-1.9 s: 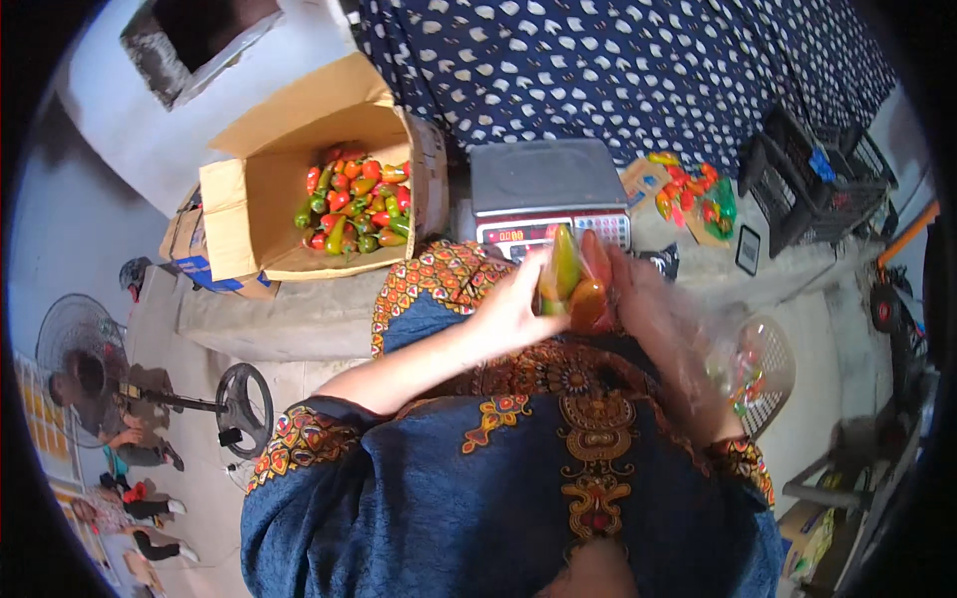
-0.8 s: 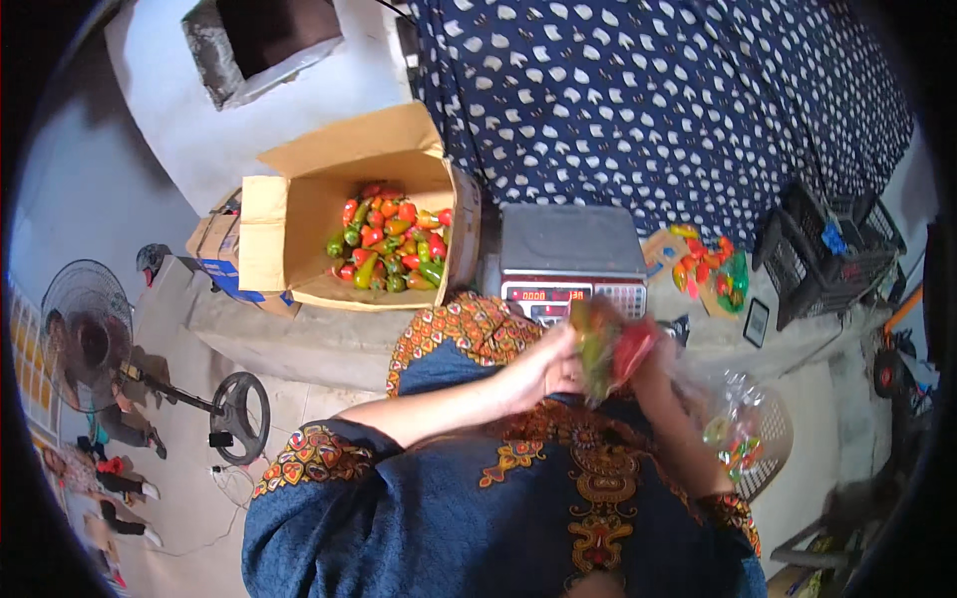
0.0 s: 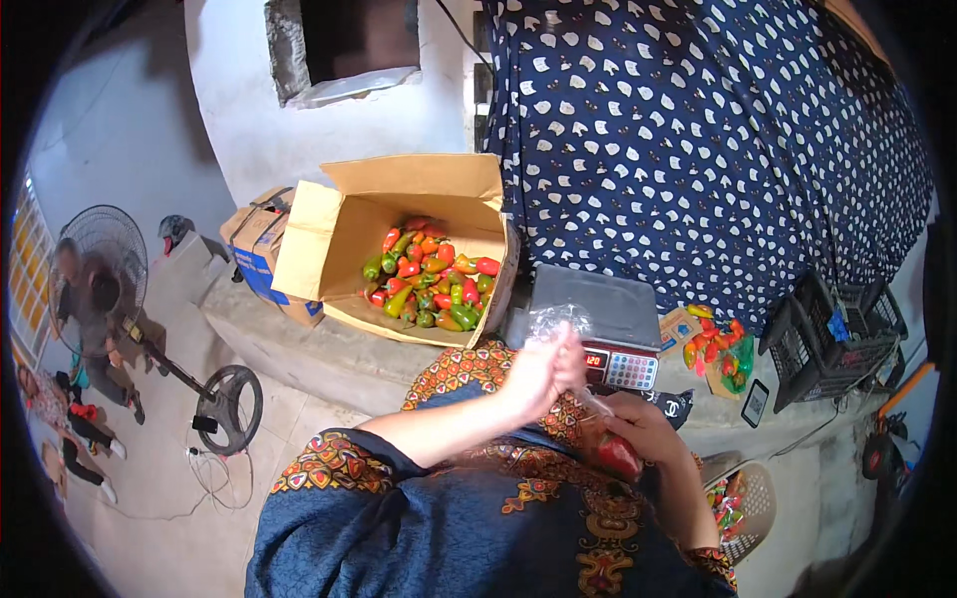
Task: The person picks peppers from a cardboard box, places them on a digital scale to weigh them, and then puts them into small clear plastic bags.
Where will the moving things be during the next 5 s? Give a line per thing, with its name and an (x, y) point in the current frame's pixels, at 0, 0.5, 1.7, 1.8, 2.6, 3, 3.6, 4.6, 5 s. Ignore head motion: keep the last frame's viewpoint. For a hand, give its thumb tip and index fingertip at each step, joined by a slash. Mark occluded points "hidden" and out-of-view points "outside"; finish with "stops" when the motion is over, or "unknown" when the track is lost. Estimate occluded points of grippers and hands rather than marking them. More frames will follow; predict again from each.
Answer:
clear bag filled with peppers: (610, 446) (634, 480) (590, 370) (591, 377) (607, 359) (633, 454) (624, 349) (622, 407) (623, 375)
left hand: (567, 329)/(572, 351) (651, 476)/(686, 448) (619, 430)/(622, 431) (616, 426)/(622, 423) (640, 423)/(639, 437) (619, 397)/(613, 401) (644, 412)/(640, 431) (627, 374)/(615, 394) (653, 397)/(653, 410)
right hand: (603, 422)/(595, 421) (620, 453)/(613, 457) (641, 367)/(622, 376) (642, 372)/(622, 380) (666, 363)/(632, 356) (658, 407)/(639, 402) (659, 360)/(638, 358) (639, 373)/(638, 381) (687, 385)/(657, 385)

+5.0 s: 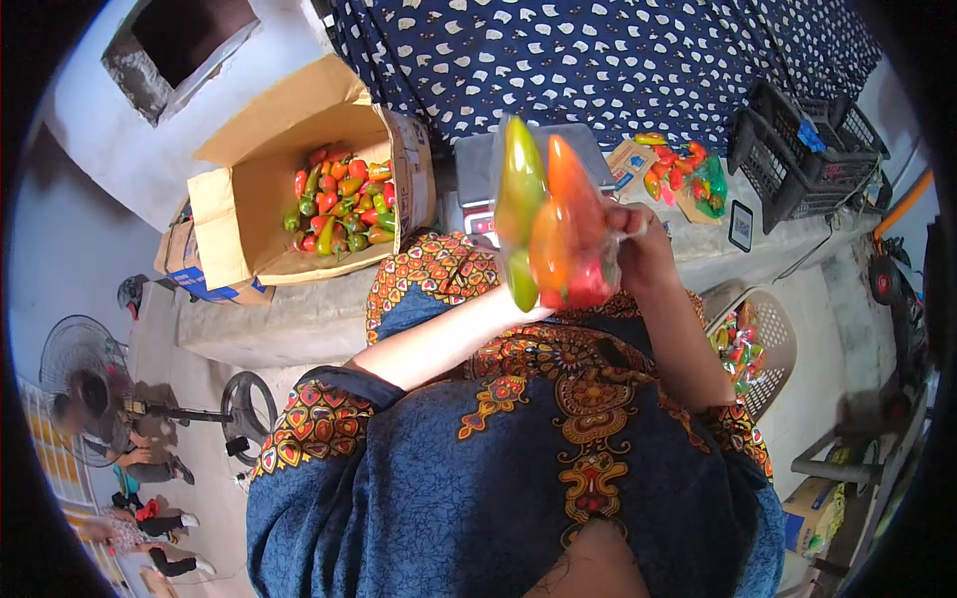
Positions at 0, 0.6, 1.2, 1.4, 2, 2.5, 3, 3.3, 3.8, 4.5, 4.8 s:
clear bag filled with peppers: (553, 224) (577, 302) (574, 266) (568, 295) (548, 308) (568, 325) (751, 344) (726, 348) hidden hidden hidden
left hand: (600, 241)/(607, 256) (571, 263)/(572, 253) (565, 244)/(562, 238) (564, 253)/(558, 247) (547, 277)/(555, 261) (568, 331)/(581, 282) (552, 324)/(561, 316) (556, 314)/(560, 301) (461, 245)/(458, 239) (445, 242)/(444, 236) (448, 244)/(446, 239)
right hand: (638, 216)/(603, 225) (600, 238)/(578, 243) (587, 248)/(587, 243) (581, 255)/(581, 252) (561, 285)/(560, 274) (578, 255)/(574, 254) (762, 295)/(768, 296) (710, 299)/(711, 290) (571, 331)/(569, 331) stops

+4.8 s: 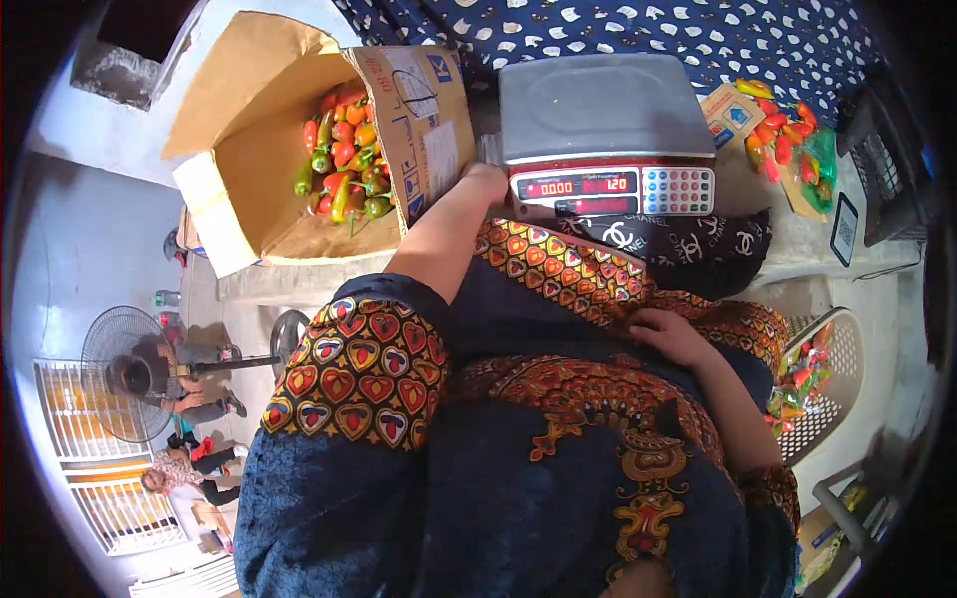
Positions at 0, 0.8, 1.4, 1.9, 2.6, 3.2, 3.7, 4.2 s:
empty clear plastic bag: (490, 152) (631, 245) (697, 333) (735, 349) (836, 289) (670, 455) (684, 452) (648, 448)
left hand: (496, 195)/(494, 187) (596, 280)/(596, 270) outside (641, 412)/(665, 329) (631, 333)/(639, 330) (583, 574)/(559, 555) outside (625, 400)/(620, 400)
right hand: (631, 334)/(629, 331) (633, 309)/(644, 259) (727, 302)/(704, 282) (844, 303)/(816, 290) (917, 297)/(910, 255) (681, 373)/(685, 354) (698, 370)/(691, 357) (694, 386)/(691, 371)

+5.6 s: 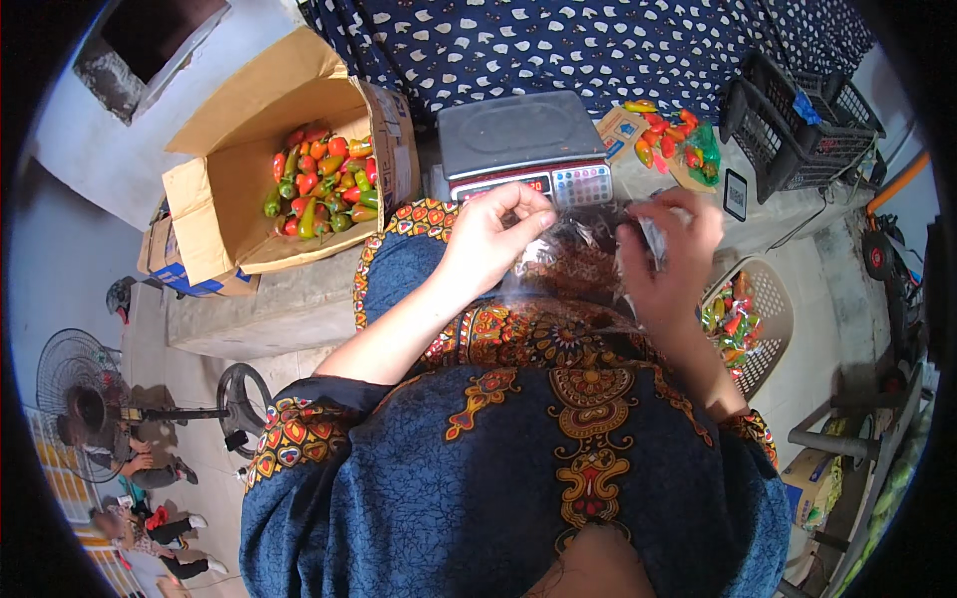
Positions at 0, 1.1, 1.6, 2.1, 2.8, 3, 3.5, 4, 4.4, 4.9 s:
empty clear plastic bag: (576, 262) (577, 266) (568, 256) (576, 249) (533, 234) (574, 234) (584, 245) (553, 258) (585, 263) (598, 263)
left hand: (551, 221)/(543, 225) (561, 243)/(559, 229) (558, 231)/(557, 216) (559, 236)/(554, 224) (517, 198)/(525, 191) (543, 229)/(555, 218) (558, 244)/(570, 225) (421, 199)/(424, 175) (334, 144)/(332, 141) (344, 155)/(331, 146)
right hand: (620, 228)/(636, 204) (606, 225)/(600, 227) (565, 268)/(566, 219) (593, 229)/(582, 213) (570, 240)/(564, 235) (599, 219)/(592, 207) (604, 226)/(606, 211) (585, 277)/(574, 272) (595, 283)/(591, 283) (602, 284)/(596, 282)

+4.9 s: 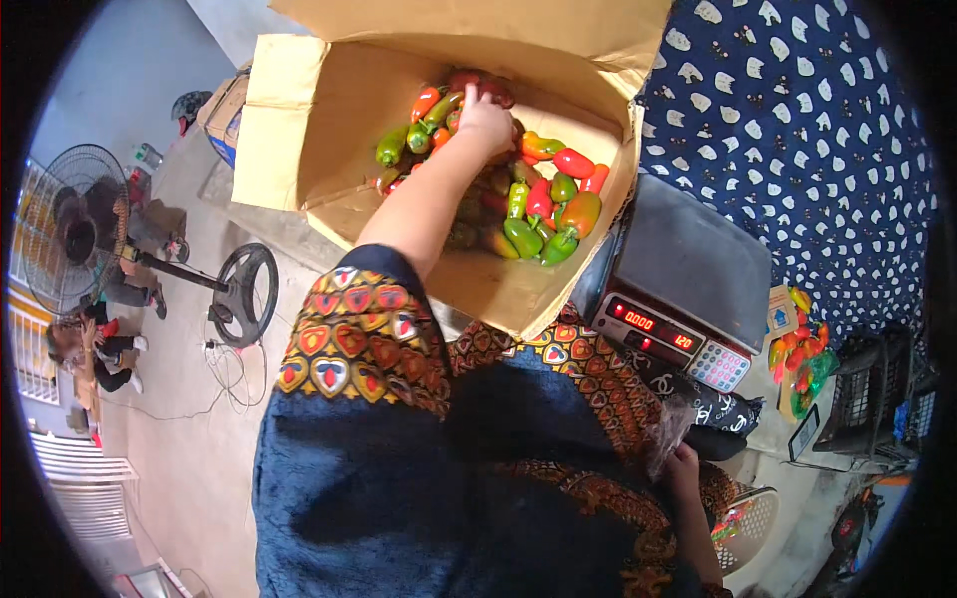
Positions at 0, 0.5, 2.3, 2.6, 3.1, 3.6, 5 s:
empty clear plastic bag: (670, 431) (662, 419) (661, 427) (654, 439) (653, 440) (652, 443) (619, 434)
plump red pepper: hidden (552, 210) (693, 271) stops
glossy green pepper: (523, 236) (523, 236) (523, 236) (523, 236) (523, 236) (529, 243) (709, 292)
left hand: (510, 144)/(499, 119) (550, 248)/(546, 185) (510, 139)/(514, 122) (471, 155)/(454, 134) (499, 119)/(488, 124) (511, 248)/(523, 226) (715, 259)/(699, 238)
right hand: (659, 452)/(655, 445) (657, 448)/(653, 443) (657, 445)/(654, 446) (649, 453)/(644, 460) (648, 455)/(641, 456) (646, 459)/(640, 457) (619, 457)/(609, 457)

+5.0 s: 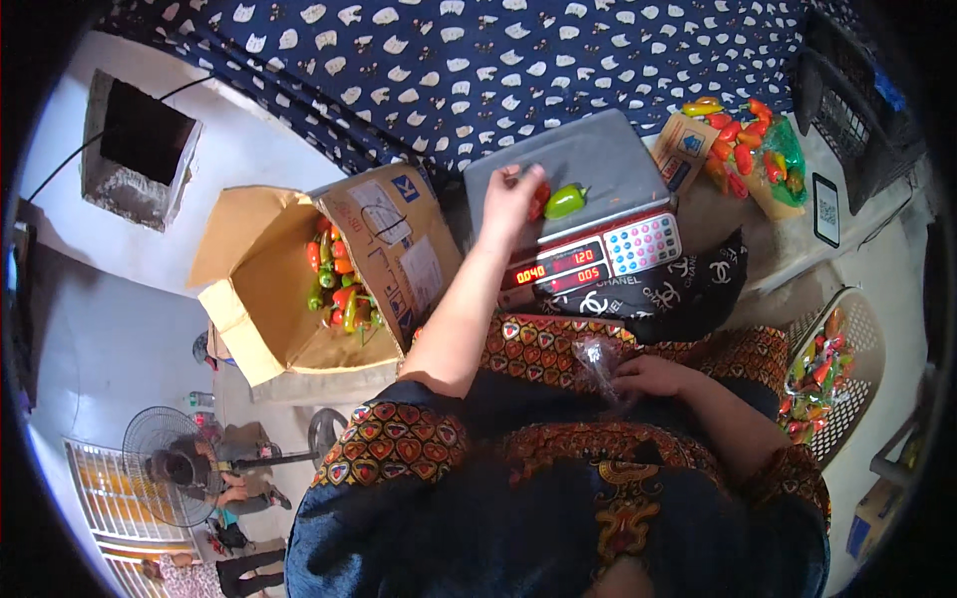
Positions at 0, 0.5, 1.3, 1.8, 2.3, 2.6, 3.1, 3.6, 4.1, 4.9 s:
empty clear plastic bag: (603, 368) (609, 362) (633, 356) (646, 341) (642, 346) (618, 364) (607, 364) (606, 365) (606, 366) (640, 299)
orange-red pepper: (514, 181) (521, 235) (530, 177) (515, 187) stops
long yellow-green pepper: (351, 311) (351, 311) (351, 311) (351, 311) (320, 294) (290, 276) (486, 201) (502, 212) (502, 212) (491, 199)
left hand: (533, 177)/(518, 173) (510, 234)/(523, 186) (547, 185)/(515, 175) (412, 279)/(407, 267) (365, 302)/(360, 301) (309, 286)/(298, 271) (480, 196)/(470, 209) (457, 200)/(462, 212) (455, 204)/(461, 211) (509, 212)/(490, 190)
right hand: (612, 388)/(613, 392) (619, 378)/(618, 383) (642, 376)/(637, 379) (652, 364)/(642, 365) (650, 364)/(648, 367) (628, 377)/(628, 376) (618, 378)/(618, 385) (618, 380)/(620, 388) (617, 380)/(617, 388) (678, 308)/(662, 283)

